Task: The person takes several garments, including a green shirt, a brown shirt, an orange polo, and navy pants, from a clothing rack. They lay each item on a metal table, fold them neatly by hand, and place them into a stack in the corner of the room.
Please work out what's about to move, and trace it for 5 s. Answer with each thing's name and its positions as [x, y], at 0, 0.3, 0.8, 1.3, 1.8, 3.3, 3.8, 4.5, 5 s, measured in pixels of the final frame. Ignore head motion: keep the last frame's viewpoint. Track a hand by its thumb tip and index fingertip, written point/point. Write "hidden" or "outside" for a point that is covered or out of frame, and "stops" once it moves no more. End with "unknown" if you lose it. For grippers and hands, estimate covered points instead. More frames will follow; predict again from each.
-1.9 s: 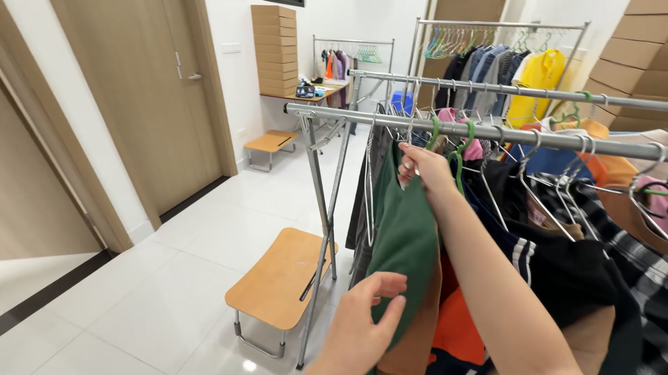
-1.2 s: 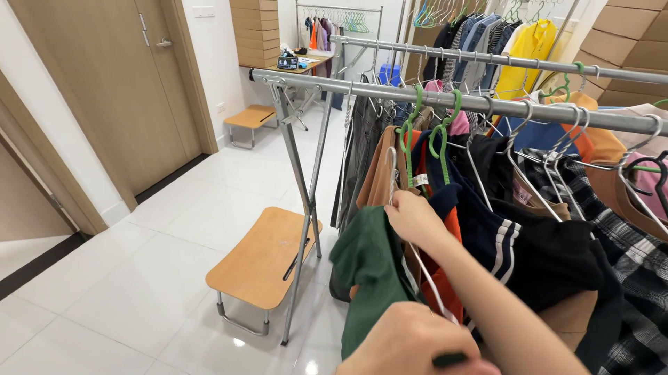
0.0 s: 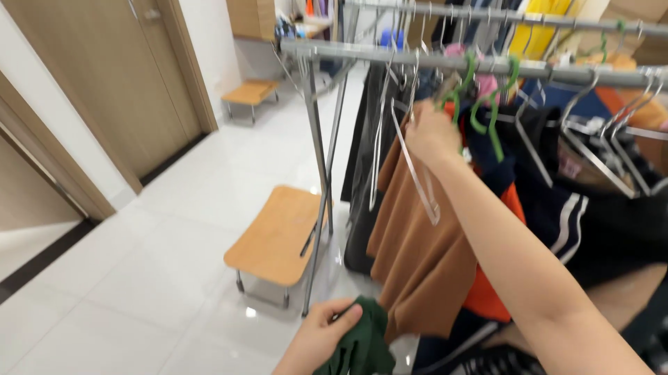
green shirt: [360, 344] [355, 373] outside outside outside hidden outside outside outside
left hand: [362, 308]/[369, 315] [364, 340]/[384, 334] outside outside outside outside outside outside outside
right hand: [411, 123]/[420, 114] [414, 339]/[412, 334] outside outside unknown

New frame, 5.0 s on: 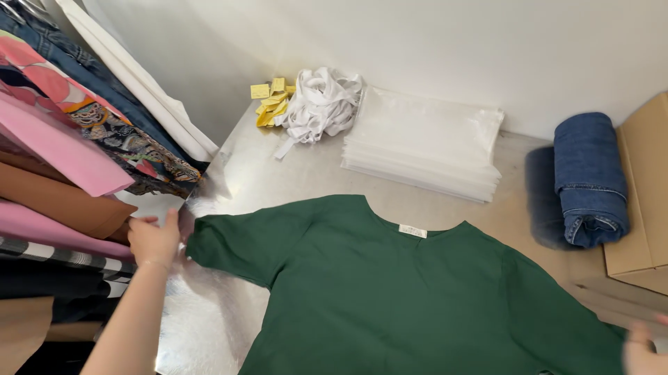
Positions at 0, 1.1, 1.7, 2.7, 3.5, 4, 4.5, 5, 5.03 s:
green shirt: [391, 302] [414, 314] [413, 314] [415, 317] [410, 319] [410, 322] [395, 324] [389, 307] [388, 306]
left hand: [183, 213]/[162, 224] [391, 351]/[381, 323] [348, 252]/[341, 226] [349, 256]/[342, 227] [349, 255]/[343, 226] [430, 258]/[447, 277] [403, 289]/[399, 268] [317, 211]/[298, 203] [313, 211]/[290, 204]
right hand: [617, 314]/[626, 307] [439, 295]/[440, 280] [603, 352]/outside [622, 346]/outside [623, 364]/outside [533, 301]/[553, 287] [465, 335]/[464, 317] [501, 258]/[522, 256] [497, 256]/[517, 254]

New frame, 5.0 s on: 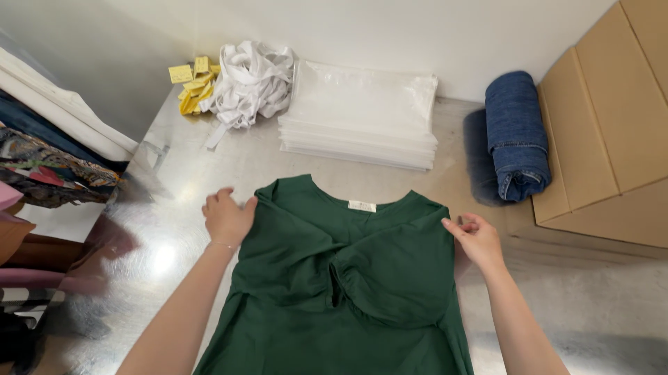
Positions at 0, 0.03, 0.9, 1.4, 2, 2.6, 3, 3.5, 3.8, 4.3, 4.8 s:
green shirt: [342, 286] [342, 285] [342, 295] [342, 304] [343, 327] [338, 346] [339, 369] outside outside outside outside
left hand: [257, 200]/[235, 194] [253, 201]/[228, 196] [254, 246]/[261, 240] [259, 244]/[263, 241] [256, 260]/[264, 251] [253, 287]/[264, 273] [250, 325]/[247, 322] [238, 325]/[232, 328] [240, 346]/[248, 320] [225, 343]/[230, 334] [226, 345]/[236, 333]
right hand: [444, 222]/[463, 217] [440, 220]/[459, 215] [450, 263]/[442, 260] [439, 265]/[435, 261] [443, 286]/[441, 274] [438, 306]/[437, 297] [438, 346]/[445, 348] [455, 373]/[452, 361] outside outside outside

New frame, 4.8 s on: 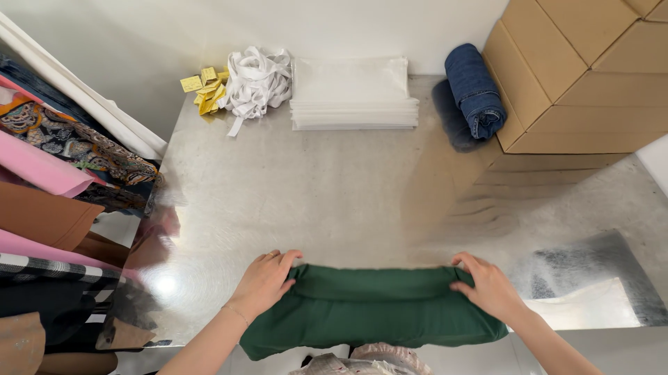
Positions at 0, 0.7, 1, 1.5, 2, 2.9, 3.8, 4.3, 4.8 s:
green shirt: [376, 305] [373, 302] [373, 298] [369, 282] [361, 285] [373, 292] [451, 281] [447, 271] [436, 247]
left hand: [289, 278]/[297, 265] [280, 275]/[288, 259] [277, 293]/[273, 277] [269, 287]/[275, 273] [283, 298]/[275, 277] [284, 313]/[273, 287] [448, 258]/[434, 252] [426, 284]/[407, 281] [413, 296]/[433, 266]
right hand: [454, 285]/[456, 270] [454, 282]/[456, 268] [447, 307]/[459, 301] [456, 282]/[451, 269] [444, 288]/[443, 264] [454, 310]/[463, 271] [439, 290]/[404, 286] [445, 298]/[425, 308] [434, 244]/[448, 262]

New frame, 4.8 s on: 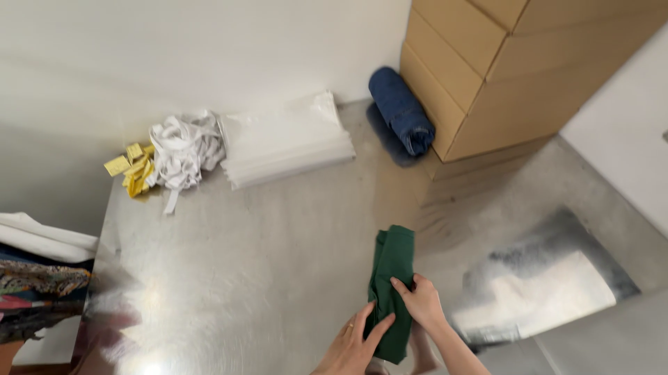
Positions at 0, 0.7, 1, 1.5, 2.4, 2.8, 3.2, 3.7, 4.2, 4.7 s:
green shirt: [391, 286] [391, 165] [382, 141] [377, 126] [374, 119] stops
left hand: [378, 349]/[391, 311] [414, 215]/[400, 181] [405, 175]/[381, 149] [392, 167]/[381, 146] [376, 178]/[355, 145] [246, 217]/[209, 202] outside unknown
right hand: [393, 278]/[410, 294] [416, 185]/[413, 194] [408, 179]/[407, 176] [398, 167]/[408, 156] [400, 150]/[407, 141] [334, 123]/[331, 128] [113, 245]/[108, 250] unknown

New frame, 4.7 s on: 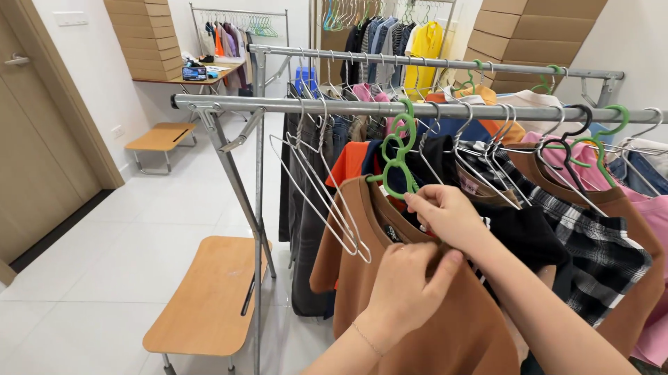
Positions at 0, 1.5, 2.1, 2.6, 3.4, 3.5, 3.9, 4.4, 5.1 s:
brown shirt: [417, 302] [374, 355] outside outside outside outside outside hidden outside
green plastic hanger: [397, 175] [348, 184] [348, 184] [348, 184] hidden hidden hidden hidden hidden
left hand: [457, 254]/[440, 269] [376, 322]/[384, 303] outside outside outside outside outside outside outside
right hand: [405, 196]/[410, 214] [397, 253]/[396, 259] outside outside unknown

